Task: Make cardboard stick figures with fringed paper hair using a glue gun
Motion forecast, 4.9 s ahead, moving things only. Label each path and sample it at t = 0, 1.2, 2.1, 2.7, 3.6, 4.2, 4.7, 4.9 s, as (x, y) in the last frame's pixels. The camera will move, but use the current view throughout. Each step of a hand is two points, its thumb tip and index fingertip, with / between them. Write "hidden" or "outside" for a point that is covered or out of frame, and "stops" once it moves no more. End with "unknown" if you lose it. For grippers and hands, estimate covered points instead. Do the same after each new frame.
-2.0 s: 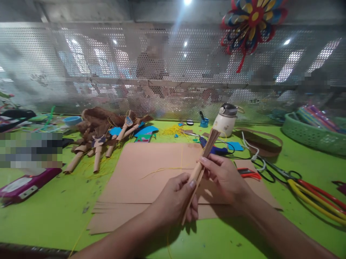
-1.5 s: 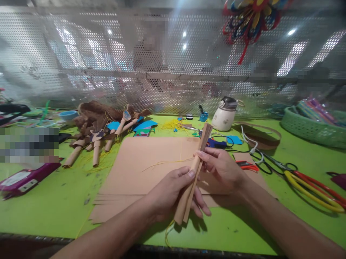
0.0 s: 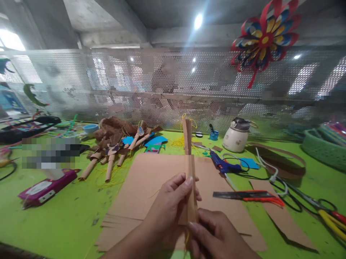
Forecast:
rolled cardboard tube with fringed paper end: (190, 176) (191, 179) (192, 182) (191, 184) (187, 184) (188, 183) (194, 189) (195, 194)
blue hot glue gun: (222, 165) (222, 165) (222, 165) (222, 165) (220, 164) (225, 157) (248, 160) (253, 176)
left hand: (191, 180)/(196, 182) (199, 185)/(198, 180) (197, 187)/(199, 184) (196, 188)/(198, 185) (193, 183)/(193, 183) (193, 182)/(192, 182) (201, 188)/(198, 188) (202, 191)/(200, 189)
right hand: (187, 222)/(192, 240) (192, 220)/(200, 241) (191, 229)/(202, 256) (187, 231)/(201, 250) (235, 172)/(222, 161) (228, 163)/(224, 157) (248, 163)/(238, 170) (255, 183)/(244, 188)

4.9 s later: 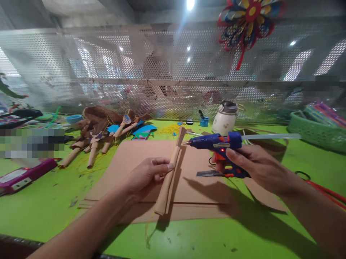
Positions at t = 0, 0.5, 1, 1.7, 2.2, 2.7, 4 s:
blue hot glue gun: (221, 146) (228, 146) (221, 149) (222, 145) stops
left hand: (177, 169)/(176, 168) (183, 174)/(184, 171) (181, 175)/(181, 173) (178, 170)/(185, 167) (178, 167)/(187, 164) (177, 169)/(184, 163) (176, 168)/(184, 163)
right hand: (226, 155)/(218, 163) (233, 151)/(224, 162) (226, 151)/(221, 166) (226, 150)/(222, 166) (228, 150)/(225, 168) (228, 151)/(224, 168) (227, 153)/(220, 169)

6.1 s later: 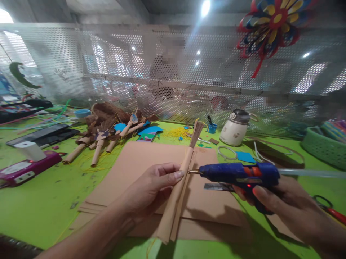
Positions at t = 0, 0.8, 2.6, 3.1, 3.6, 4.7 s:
blue hot glue gun: (244, 175) (243, 170) (238, 182) (240, 187) (240, 192) hidden
right hand: (251, 190)/(252, 204) (250, 184)/(249, 199) (244, 199)/(243, 207) (245, 207)/(239, 209) (251, 219)/(243, 216) unknown

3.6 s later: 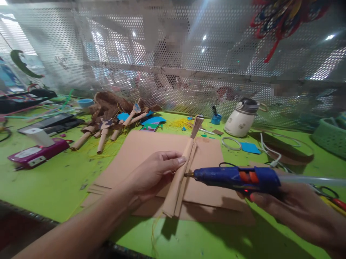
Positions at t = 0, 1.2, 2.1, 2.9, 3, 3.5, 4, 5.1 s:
blue hot glue gun: (242, 179) hidden (247, 182) (245, 201) (246, 200) (246, 202) hidden (248, 192)

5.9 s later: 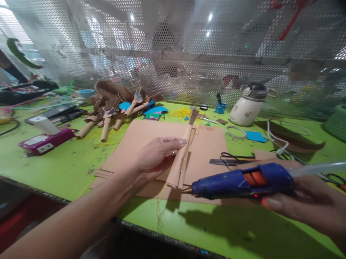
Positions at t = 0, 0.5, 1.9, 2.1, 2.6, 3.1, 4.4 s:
rolled cardboard tube with fringed paper end: (183, 150) (183, 149) (161, 148) (153, 156) (156, 145) (177, 148) (176, 167)
blue hot glue gun: (249, 181) (250, 178) (236, 142) stops
left hand: (186, 146)/(190, 144) (186, 146)/(190, 144) (169, 156)/(167, 153) (163, 163)/(158, 161) (178, 156)/(172, 156) unknown
right hand: (259, 204)/(235, 184) (255, 199)/(234, 185) (250, 133)/(260, 142) (228, 159)/(227, 161) (186, 169)/(187, 169) (198, 168)/(196, 162) (195, 172)/(196, 170)

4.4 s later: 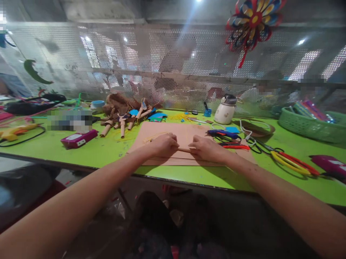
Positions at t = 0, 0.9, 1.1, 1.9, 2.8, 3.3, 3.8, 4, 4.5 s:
right hand: (192, 150)/(193, 151) (198, 151)/(200, 155) (198, 151)/(200, 155) (201, 152)/(201, 157) (197, 151)/(200, 154) (199, 153)/(200, 156) stops

